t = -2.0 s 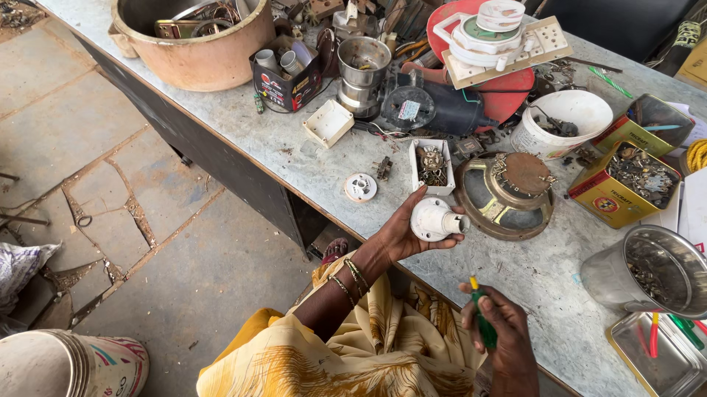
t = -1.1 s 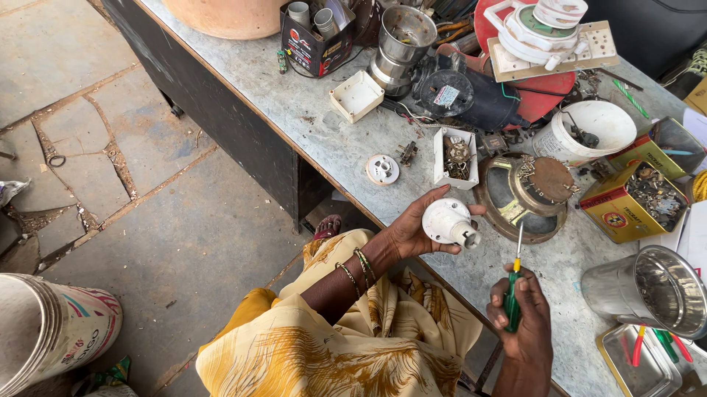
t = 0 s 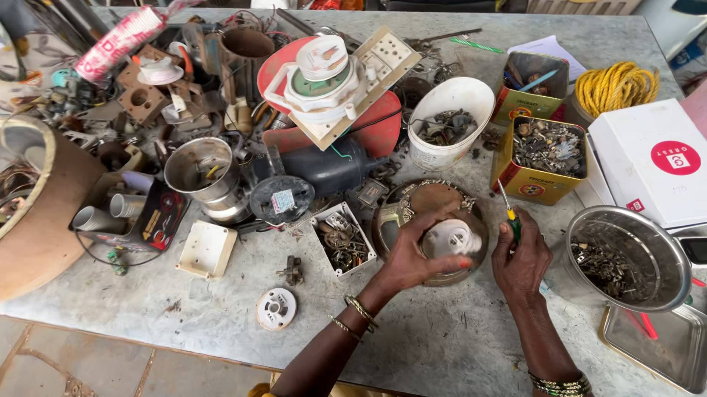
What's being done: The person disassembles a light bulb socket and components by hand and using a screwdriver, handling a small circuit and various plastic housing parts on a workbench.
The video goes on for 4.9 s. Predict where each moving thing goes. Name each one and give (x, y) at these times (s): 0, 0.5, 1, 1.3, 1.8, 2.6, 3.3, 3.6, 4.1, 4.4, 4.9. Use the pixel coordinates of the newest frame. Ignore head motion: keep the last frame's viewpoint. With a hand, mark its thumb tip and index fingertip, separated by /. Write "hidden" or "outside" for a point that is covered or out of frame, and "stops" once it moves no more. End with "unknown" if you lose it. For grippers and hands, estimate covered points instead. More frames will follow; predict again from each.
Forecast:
white plastic bulb socket: (451, 240) (464, 241) (467, 266) (467, 267) (468, 263) (473, 260) (467, 254) (462, 250) (462, 287) (456, 254) (430, 229)
small green-handled screwdriver: (511, 216) (513, 208) (510, 218) (499, 219) (494, 218) (517, 218) (507, 223) (510, 222) (498, 233) (491, 238) (491, 235)
left hand: (471, 265)/(460, 210) (481, 279)/(462, 231) (488, 301)/(473, 247) (490, 312)/(453, 232) (490, 308)/(454, 226) (493, 298)/(469, 230) (486, 290)/(467, 223) (484, 283)/(461, 218) (483, 269)/(456, 201) (442, 221)/(462, 233) (407, 198)/(447, 210)
right hand: (504, 222)/(517, 208) (505, 215)/(518, 202) (494, 217)/(510, 215) (486, 221)/(499, 216) (486, 231)/(496, 218) (505, 223)/(522, 221) (492, 230)/(514, 223) (501, 224)/(513, 224) (485, 234)/(504, 230) (484, 241)/(495, 234) (482, 236)/(497, 232)

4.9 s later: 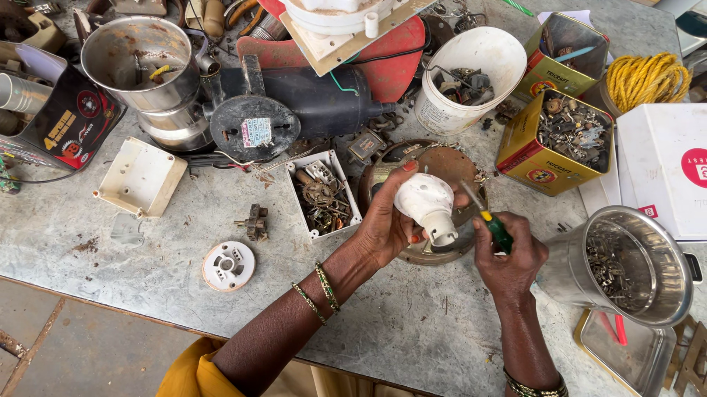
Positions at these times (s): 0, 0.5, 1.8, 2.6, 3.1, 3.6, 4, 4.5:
white plastic bulb socket: (428, 205) (415, 194) (478, 264) (475, 269) (478, 270) (468, 254) (439, 211) (447, 219)
small green-handled screwdriver: (489, 221) (502, 214) (507, 227) (492, 220) (491, 224) (490, 219) (494, 227) (498, 230)
left hand: (409, 164)/(449, 186) (387, 150)/(444, 148) (481, 309)/(495, 234) (484, 326)/(485, 226) (483, 328)/(486, 230) (489, 303)/(465, 202) (407, 169)/(477, 207) (416, 171)/(473, 219)
right hand: (478, 220)/(496, 218) (489, 213)/(509, 215) (487, 219)/(500, 214) (481, 223)/(494, 212) (480, 224)/(492, 213) (481, 223)/(492, 212) (485, 223)/(496, 213) (492, 224)/(497, 215)

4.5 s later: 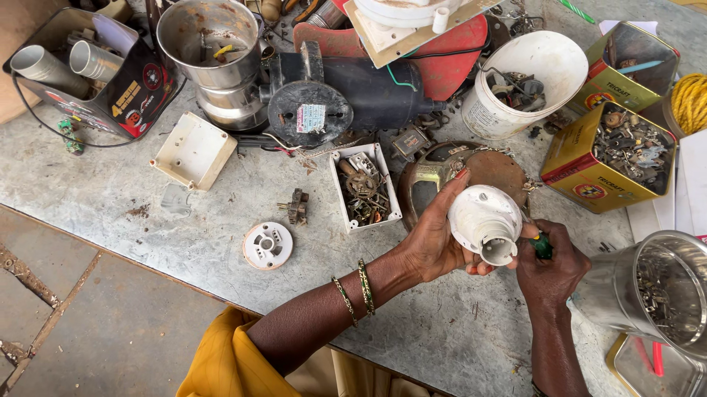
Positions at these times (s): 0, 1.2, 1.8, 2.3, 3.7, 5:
white plastic bulb socket: (487, 223) (489, 233) (505, 246) (418, 288) (398, 298) (387, 311)
small green-handled screwdriver: (538, 239) (538, 236) (557, 232) (554, 254) (558, 310) (558, 310)
left hand: (459, 170)/(515, 225) (461, 170)/(522, 222) (479, 196)/(507, 225) (415, 268)/(414, 252) (434, 294)/(381, 236) (416, 306)/(383, 263)
right hand: (529, 233)/(536, 224) (528, 233)/(534, 227) (543, 219)/(553, 228) (547, 271)/(562, 256) outside (540, 373)/(543, 374)

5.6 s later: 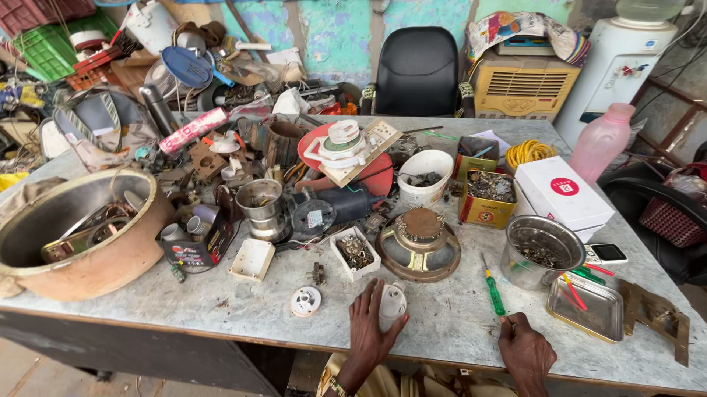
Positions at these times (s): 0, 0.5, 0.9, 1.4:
white plastic bulb socket: (392, 302) (408, 299) stops
left hand: (405, 318)/(380, 282) (322, 354)/(312, 322) (294, 352)/(283, 335) (391, 318)/(383, 306)

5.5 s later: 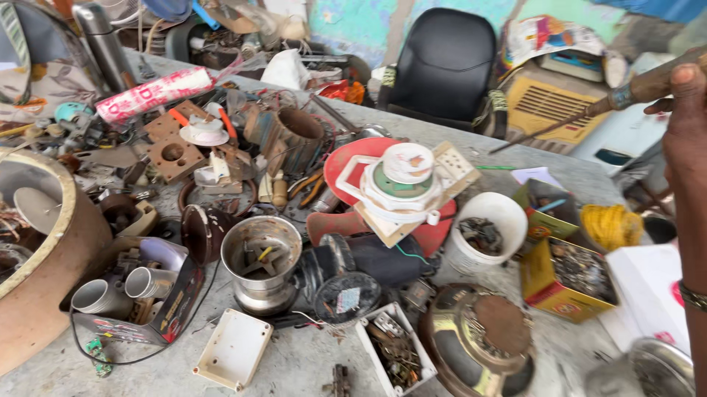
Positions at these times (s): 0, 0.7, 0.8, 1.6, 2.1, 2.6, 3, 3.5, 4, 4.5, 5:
large wooden-handled screwdriver: (613, 101) outside outside outside outside outside outside outside outside outside outside
left hand: outside/(387, 389) outside outside outside outside outside outside outside outside outside outside
right hand: (655, 81)/(680, 70) outside outside outside outside outside outside outside outside outside outside

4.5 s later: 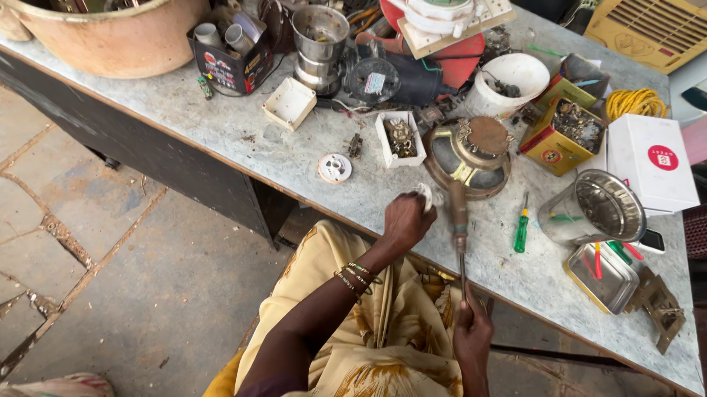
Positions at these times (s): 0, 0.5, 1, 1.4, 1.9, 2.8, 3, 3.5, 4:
white plastic bulb socket: (428, 197) (430, 197) (423, 200) (453, 213) (477, 231) (439, 272) (451, 273) (479, 261) (495, 280)
large wooden-handled screwdriver: (460, 237) (455, 233) (453, 221) (537, 204) (537, 196) (528, 199) stops
left hand: (435, 214)/(425, 219) (432, 214)/(418, 217) (430, 215)/(415, 213) (433, 218)/(437, 218) (437, 227)/(452, 225) (447, 218)/(466, 230) (455, 233)/(467, 237) (467, 238)/(471, 227) (494, 297)/(492, 220)
right hand: (473, 301)/(481, 282) (486, 304)/(498, 284) (470, 294)/(479, 271) (523, 271)/(536, 250) (530, 236)/(537, 224) (477, 270)/(469, 258) (478, 272)/(473, 259) (490, 280)/(490, 259) (516, 285)/(500, 248)

